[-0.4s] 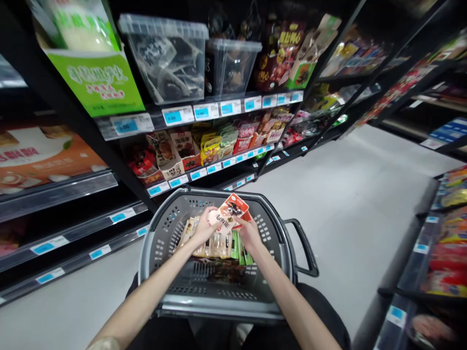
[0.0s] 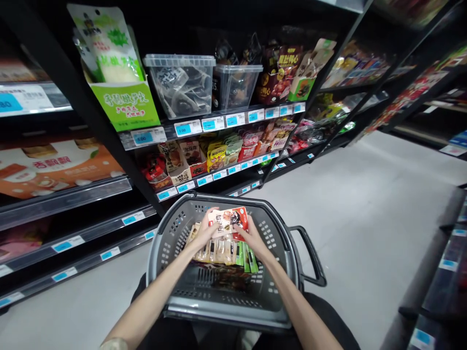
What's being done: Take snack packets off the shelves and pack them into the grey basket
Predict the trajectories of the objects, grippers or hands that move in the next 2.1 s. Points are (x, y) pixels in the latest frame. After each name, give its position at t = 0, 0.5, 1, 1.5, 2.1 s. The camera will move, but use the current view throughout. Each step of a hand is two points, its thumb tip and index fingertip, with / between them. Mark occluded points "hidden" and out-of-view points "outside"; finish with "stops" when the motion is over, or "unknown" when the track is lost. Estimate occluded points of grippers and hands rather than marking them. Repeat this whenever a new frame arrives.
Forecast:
right hand: (235, 225)/(238, 218) (230, 228)/(229, 226) (234, 223)/(236, 224) (240, 218)/(242, 221) (242, 217)/(245, 216)

